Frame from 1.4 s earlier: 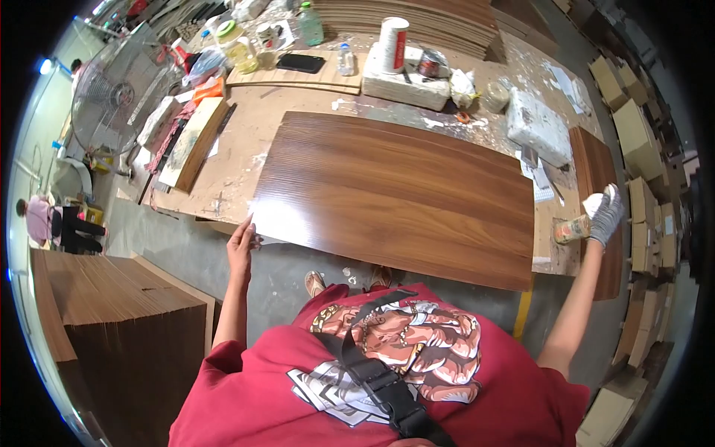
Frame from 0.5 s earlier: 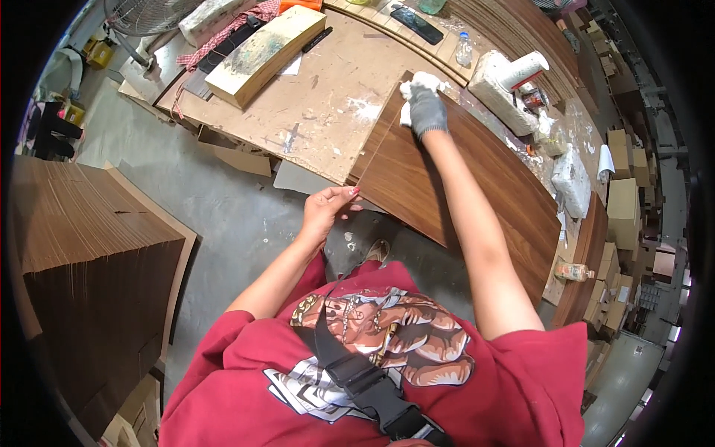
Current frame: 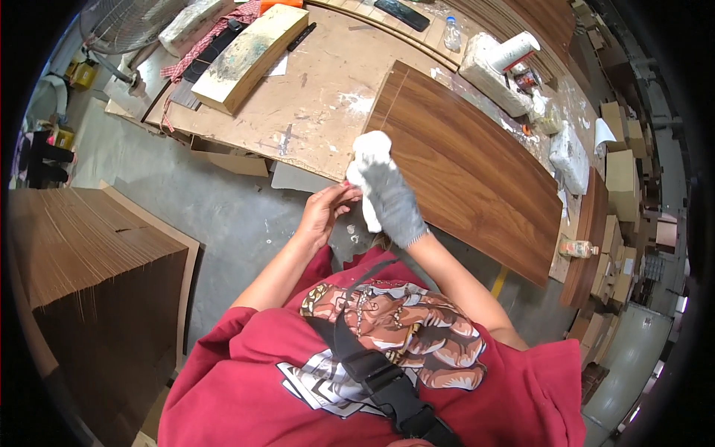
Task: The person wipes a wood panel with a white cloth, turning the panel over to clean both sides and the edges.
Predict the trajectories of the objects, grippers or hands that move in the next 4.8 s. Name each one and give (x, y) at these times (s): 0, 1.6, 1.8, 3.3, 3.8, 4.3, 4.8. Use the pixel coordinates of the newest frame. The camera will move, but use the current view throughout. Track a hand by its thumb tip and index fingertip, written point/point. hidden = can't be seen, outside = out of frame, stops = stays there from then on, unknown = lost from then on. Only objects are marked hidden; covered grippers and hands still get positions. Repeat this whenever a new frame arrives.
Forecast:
brown wood-grain panel: (464, 170) (467, 178) (467, 178) (458, 187) stops
white cloth: (368, 165) (360, 168) (352, 230) (552, 217) (521, 166) (515, 161) (529, 173)
left hand: (341, 185)/(349, 186) (314, 174)/(333, 181) (316, 175)/(339, 177) (368, 135)/(343, 113) (376, 151)/(352, 130) (372, 155)/(347, 133) unknown
right hand: (371, 190)/(364, 167) (356, 203)/(349, 181) (359, 227)/(352, 214) (547, 219)/(555, 211) (517, 169)/(518, 157) (512, 148)/(512, 146) (525, 170)/(527, 167)

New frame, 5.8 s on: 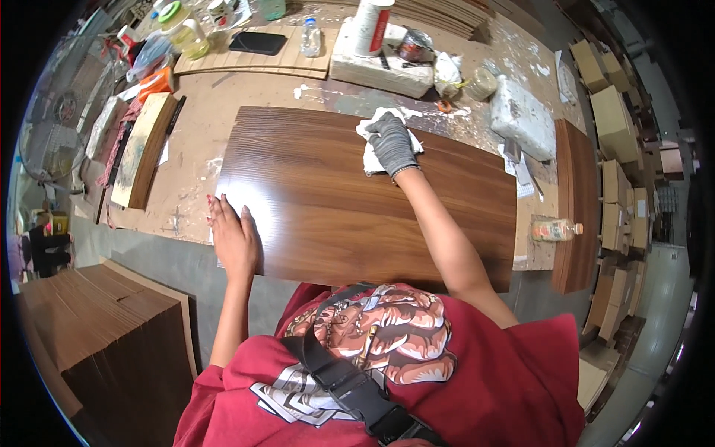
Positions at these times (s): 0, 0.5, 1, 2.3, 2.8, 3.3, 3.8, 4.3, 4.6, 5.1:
brown wood-grain panel: (374, 196) (374, 196) (374, 196) (374, 196) (374, 196) (381, 198) (364, 184) (400, 144) (414, 115) (407, 146)
white cloth: (383, 136) (408, 138) (281, 119) (393, 163) (459, 226) (514, 272) (503, 220) (547, 215) (552, 190) (554, 214)
left hand: (242, 210)/(220, 197) (245, 212)/(223, 199) (246, 210)/(224, 196) (238, 211)/(224, 195) (224, 210)/(210, 198) (217, 206)/(213, 197) (215, 238)/(215, 244) (193, 182)/(211, 174) (210, 141)/(224, 134) (206, 152)/(222, 141)
right hand: (366, 135)/(364, 126) (396, 139)/(401, 133) (264, 120)/(267, 116) (384, 162)/(388, 147) (444, 228)/(451, 216) (515, 268)/(520, 258) (510, 209)/(508, 202) (564, 205)/(560, 203) (567, 183)/(561, 184) (575, 213)/(571, 201)

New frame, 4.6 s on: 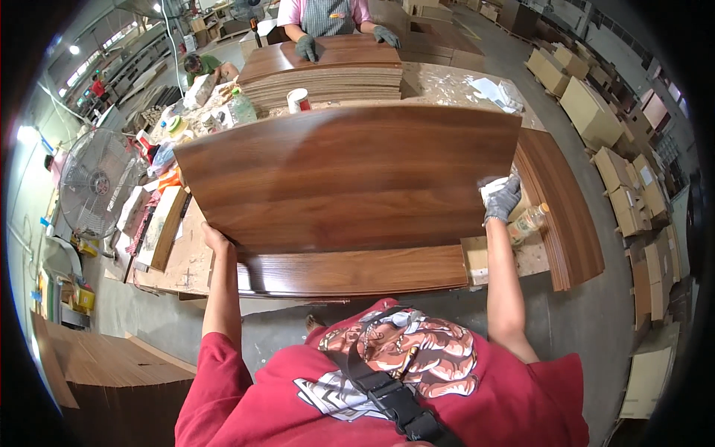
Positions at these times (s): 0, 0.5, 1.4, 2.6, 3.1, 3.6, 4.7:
brown wood-grain panel: (355, 179) (353, 204) (343, 210) (364, 262) (339, 257) (332, 256) (332, 256)
white cloth: (495, 191) (505, 210) (182, 184) (535, 243) (501, 269) (427, 218) (250, 283)
left hand: (206, 219)/(217, 216) (202, 226)/(216, 221) (170, 201)/(188, 184) (156, 270)/(164, 280) (192, 302)/(202, 311) (186, 305)/(193, 306) (184, 262)/(196, 274)
right hand: (506, 176)/(500, 180) (525, 198)/(518, 190) (166, 202)/(166, 192) (551, 231)/(547, 236) (523, 260)/(521, 259) (416, 219)/(417, 203) (254, 299)/(246, 284)

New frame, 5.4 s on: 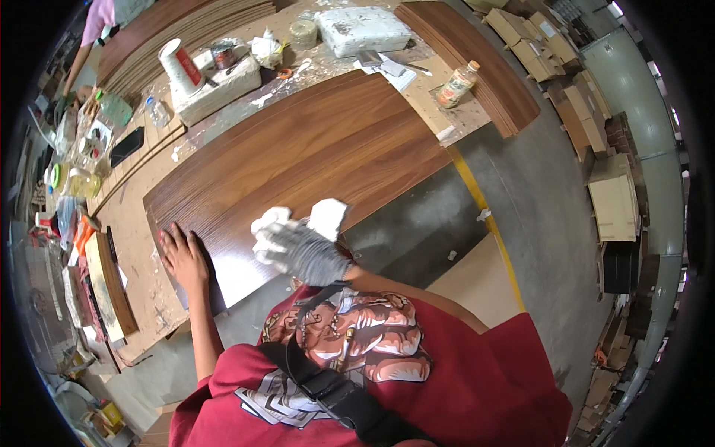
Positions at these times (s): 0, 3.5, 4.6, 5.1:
white cloth: (290, 227) (214, 169) (440, 150) (436, 121)
left hand: (188, 239)/(169, 228) (213, 324)/(221, 313) (254, 202)/(244, 188) (263, 184)/(253, 175)
right hand: (285, 248)/(276, 234) (207, 193)/(194, 188) (428, 162)/(432, 145) (433, 126)/(426, 115)

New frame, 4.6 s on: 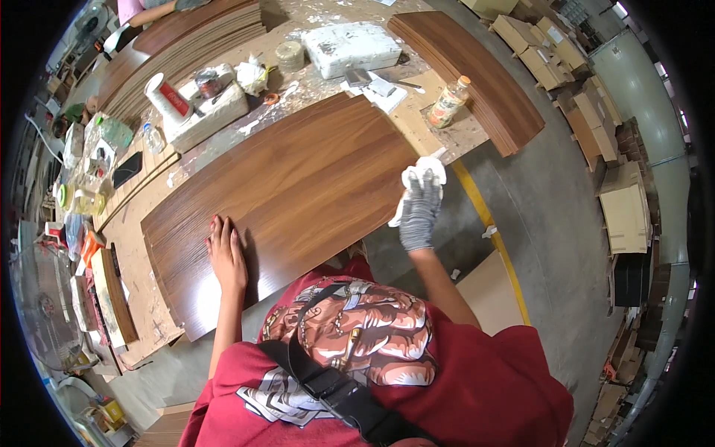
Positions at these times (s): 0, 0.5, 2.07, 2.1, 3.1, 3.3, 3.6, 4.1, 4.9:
white cloth: (422, 181) (418, 149) (307, 150) (300, 151) (292, 159) stops
small white sanding block: hidden hidden (377, 91) (378, 91) (373, 110) (367, 101) (383, 125) (398, 143) (435, 191)
left hand: (234, 234)/(226, 219) (241, 217)/(234, 207) (315, 162)/(295, 143) (308, 163)/(285, 146) (296, 169)/(277, 152) stops
right hand: (408, 194)/(414, 175) (415, 155)/(408, 143) (376, 98)/(376, 84) (379, 97)/(379, 82) (380, 115)/(371, 101) (375, 107)/(366, 92) (393, 134)/(383, 115) (409, 149)/(398, 132) (445, 193)/(435, 173)

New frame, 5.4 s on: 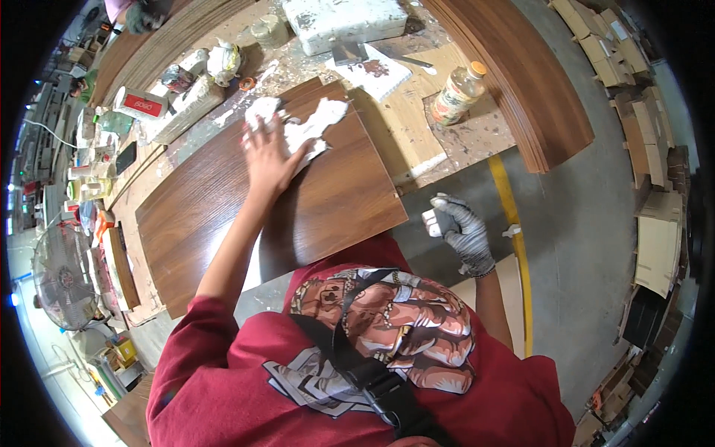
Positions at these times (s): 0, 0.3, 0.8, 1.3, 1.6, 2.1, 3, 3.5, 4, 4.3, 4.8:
white cloth: (294, 125) (341, 88) (394, 180) (404, 205) (358, 118) (412, 222) (420, 257) (410, 217) (286, 251) (199, 247) (172, 243)
small white sanding block: (435, 222) (434, 227) (443, 223) (456, 222) (461, 220) (464, 205) (470, 196) (459, 211) (429, 223) (432, 215) (394, 240)
left hand: (307, 145)/(274, 114) (334, 104)/(341, 79) (370, 194)/(396, 166) (370, 220)/(396, 197) (349, 131)/(355, 106) (389, 240)/(413, 218) (398, 260)/(419, 259) (383, 236)/(407, 219) (267, 266)/(278, 258) (186, 263)/(185, 251) (176, 259)/(167, 246)
right hand: (445, 233)/(435, 205) (447, 238)/(438, 208) (451, 235)/(448, 206) (458, 235)/(461, 208) (461, 233)/(468, 206) (460, 219)/(470, 190) (468, 211)/(477, 186) (455, 227)/(464, 202) (423, 240)/(439, 219) (422, 228)/(441, 209) (393, 251)/(410, 234)

